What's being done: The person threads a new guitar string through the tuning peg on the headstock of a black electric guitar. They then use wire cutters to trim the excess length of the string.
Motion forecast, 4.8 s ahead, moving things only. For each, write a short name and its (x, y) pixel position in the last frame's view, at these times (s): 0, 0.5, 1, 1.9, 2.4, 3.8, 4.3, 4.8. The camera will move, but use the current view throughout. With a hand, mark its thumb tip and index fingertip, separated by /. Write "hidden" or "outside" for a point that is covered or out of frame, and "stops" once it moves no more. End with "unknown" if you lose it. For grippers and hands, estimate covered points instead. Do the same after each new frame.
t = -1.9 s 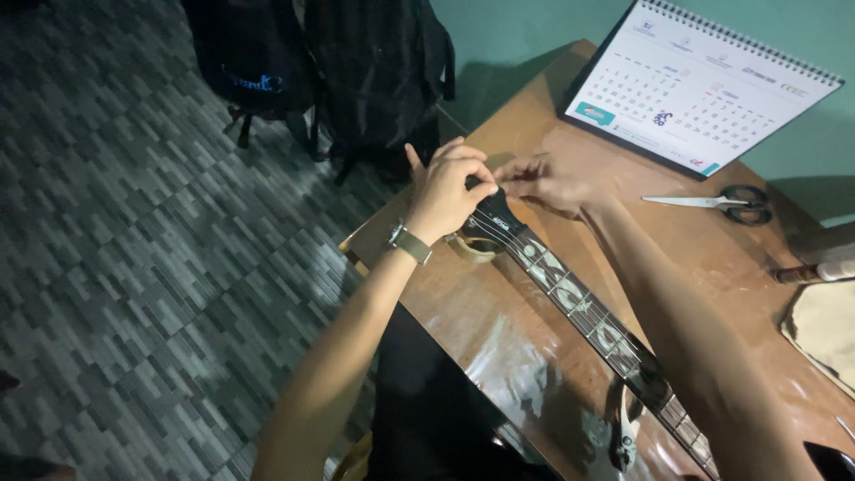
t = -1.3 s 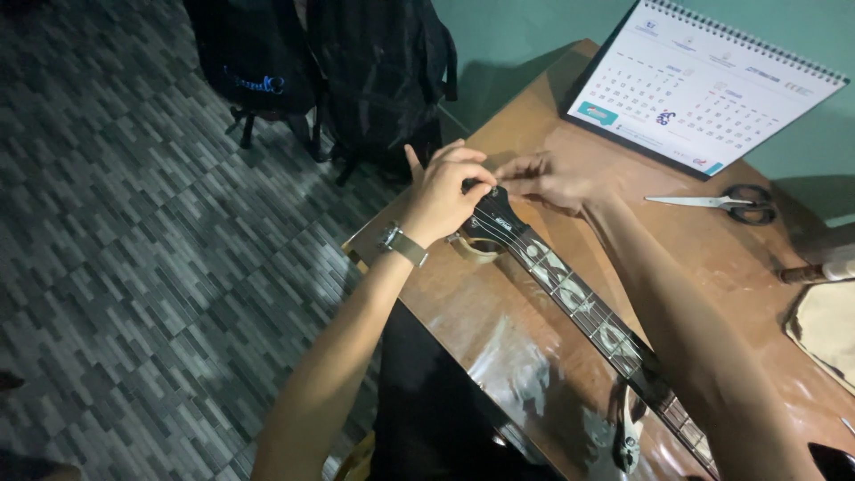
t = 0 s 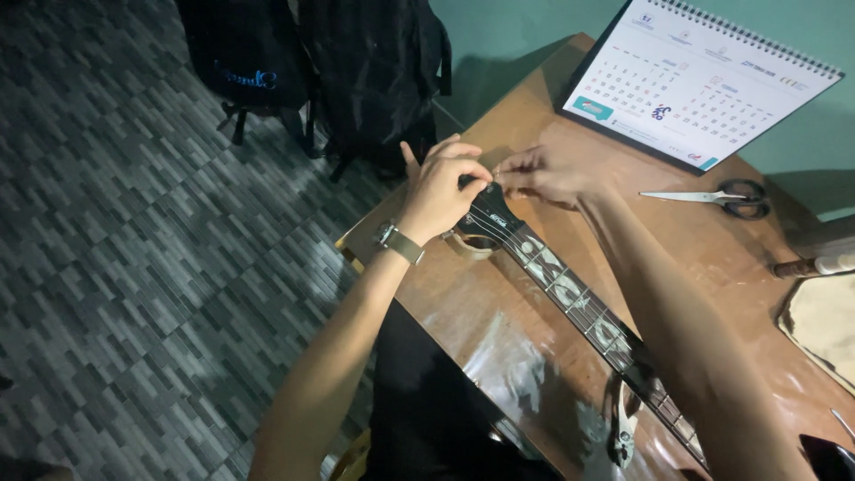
left hand: (484, 184)/(490, 182) (464, 185)/(483, 185) (462, 188)/(486, 184) (466, 187)/(483, 186) (469, 186)/(482, 188) (482, 193)/(503, 180) (486, 181)/(498, 181) (489, 181)/(505, 175)
right hand: (484, 175)/(499, 191) (482, 168)/(496, 188) (490, 185)/(490, 180) (491, 177)/(493, 184) (490, 171)/(510, 199) (490, 183)/(489, 178) (518, 186)/(516, 199) (521, 190)/(519, 188)

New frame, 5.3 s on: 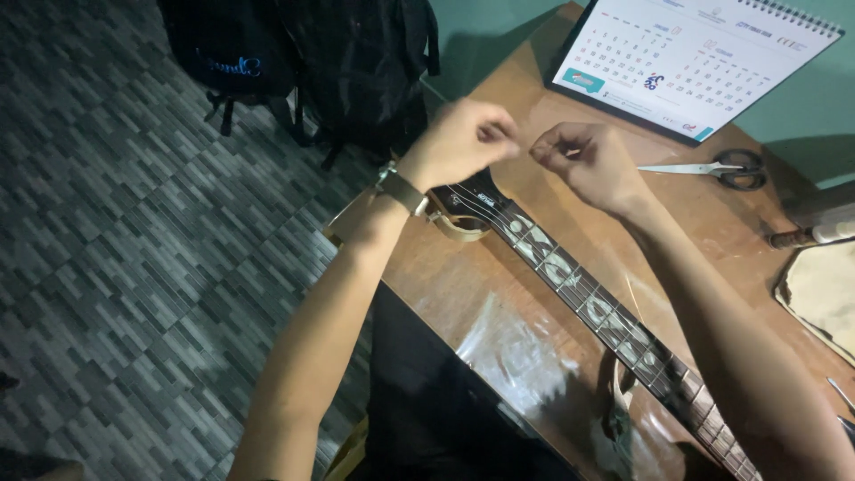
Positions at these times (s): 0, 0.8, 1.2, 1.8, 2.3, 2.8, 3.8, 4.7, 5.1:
left hand: (512, 146)/(522, 138) (453, 142)/(458, 140) (458, 134)/(469, 138) (442, 144)/(454, 146) (439, 139)/(448, 138) (441, 140)/(442, 135) (438, 131)/(430, 137) (441, 139)/(447, 136) (467, 147)/(465, 142)
right hand: (536, 156)/(534, 152) (467, 153)/(466, 148) (457, 151)/(452, 143) (456, 152)/(457, 148) (452, 149)/(455, 151) (448, 146)/(449, 149) (457, 153)/(454, 154) (467, 158)/(462, 161) (472, 153)/(469, 152)

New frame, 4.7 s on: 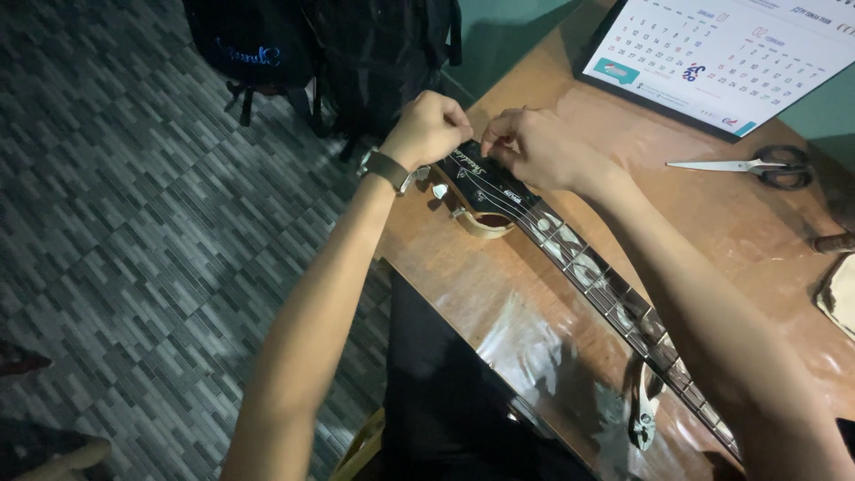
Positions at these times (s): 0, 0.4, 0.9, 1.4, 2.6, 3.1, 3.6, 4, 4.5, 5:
left hand: (467, 132)/(474, 129) (495, 141)/(493, 136) (506, 159)/(504, 160) (537, 140)/(535, 135) (441, 114)/(431, 119) (448, 123)/(445, 123) (445, 135)/(454, 121) (441, 128)/(455, 121) (440, 128)/(446, 121) (442, 127)/(439, 111)
right hand: (495, 152)/(489, 156) (500, 147)/(497, 147) (506, 159)/(503, 148) (583, 187)/(564, 192) (468, 142)/(452, 135) (462, 137)/(452, 138) (451, 134)/(449, 133) (471, 113)/(468, 111) (450, 122)/(447, 122) (443, 115)/(437, 118)

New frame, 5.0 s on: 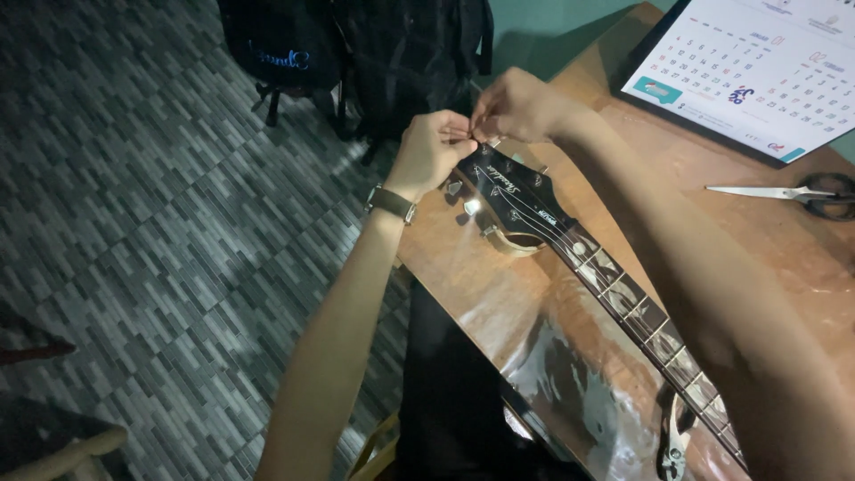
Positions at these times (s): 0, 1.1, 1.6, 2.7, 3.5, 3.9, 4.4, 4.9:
thin loose guitar string: hidden hidden hidden hidden (601, 143) (669, 183) outside outside
left hand: (479, 145)/(476, 128) (472, 135)/(478, 141) (482, 138)/(481, 144) (478, 152)/(493, 131) (597, 143)/(591, 145) (654, 187)/(669, 171) (699, 212)/(727, 213) (676, 320)/(693, 297)
right hand: (480, 133)/(474, 136) (513, 163)/(489, 153) (500, 159)/(491, 160) (505, 167)/(499, 160) (604, 147)/(608, 154) (679, 191)/(675, 194) (728, 211)/(724, 221) (680, 301)/(686, 283)

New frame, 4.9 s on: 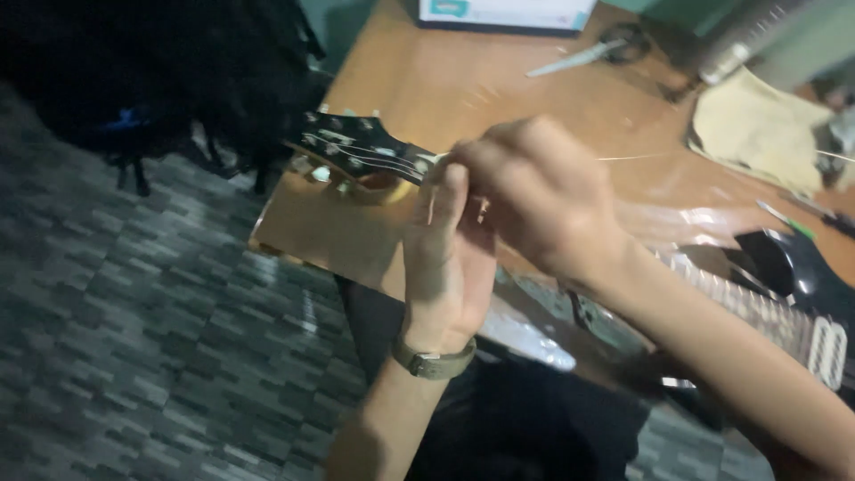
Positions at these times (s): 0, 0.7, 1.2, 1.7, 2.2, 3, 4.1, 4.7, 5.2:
metal pliers: (572, 302) (598, 318) (578, 335) outside outside outside outside outside outside
thin loose guitar string: (620, 159) (629, 352) (643, 389) (630, 371) (635, 345) (655, 304) (626, 294) (625, 288) (666, 301)
left hand: (451, 172)/(470, 156) (437, 337)/(461, 305) (565, 418)/(603, 418) (621, 469)/(640, 471) outside outside outside outside/(702, 473) outside
right hand: (469, 165)/(461, 147) (586, 356)/(623, 335) (562, 371)/(591, 366) outside outside outside outside outside outside

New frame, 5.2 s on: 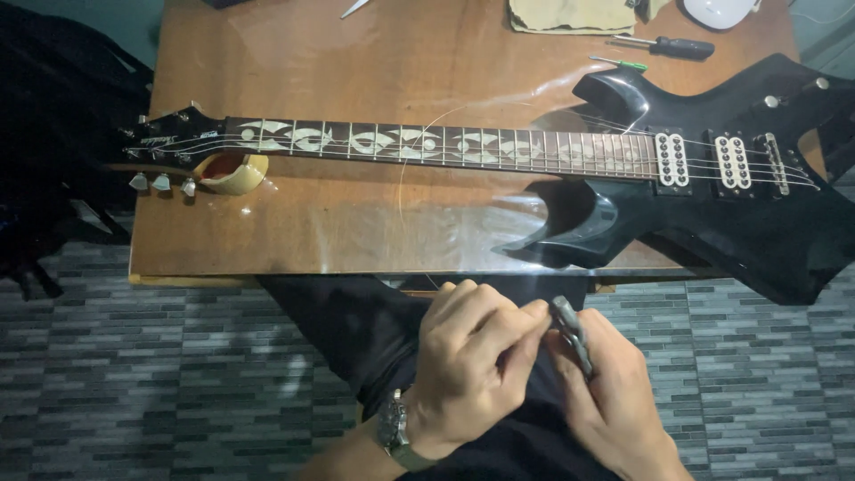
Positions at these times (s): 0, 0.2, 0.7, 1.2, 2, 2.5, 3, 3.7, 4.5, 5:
metal pliers: (573, 339) (572, 343) (569, 353) (598, 375) (580, 351) (583, 348) (587, 319) (574, 357) (584, 350) (586, 354)
thin loose guitar string: (421, 134) (423, 131) (426, 127) (417, 123) (420, 123) (416, 123) (449, 110) (464, 105) (476, 100) (472, 103)
left hand: (538, 316)/(542, 312) (542, 320)/(541, 320) (529, 317)/(530, 318) (533, 315)/(546, 317) (521, 311)/(538, 315) (548, 305)/(541, 332) (535, 313)/(526, 326) (527, 311)/(519, 328) (525, 310)/(520, 332) (525, 318)/(514, 337)
right hand: (557, 343)/(554, 358) (553, 347)/(534, 351) (546, 368)/(553, 406) (574, 362)/(566, 422) (562, 367)/(586, 412) (569, 368)/(587, 417) (584, 341)/(550, 361) (568, 377)/(531, 398) (574, 371)/(543, 400) (575, 373)/(598, 415)

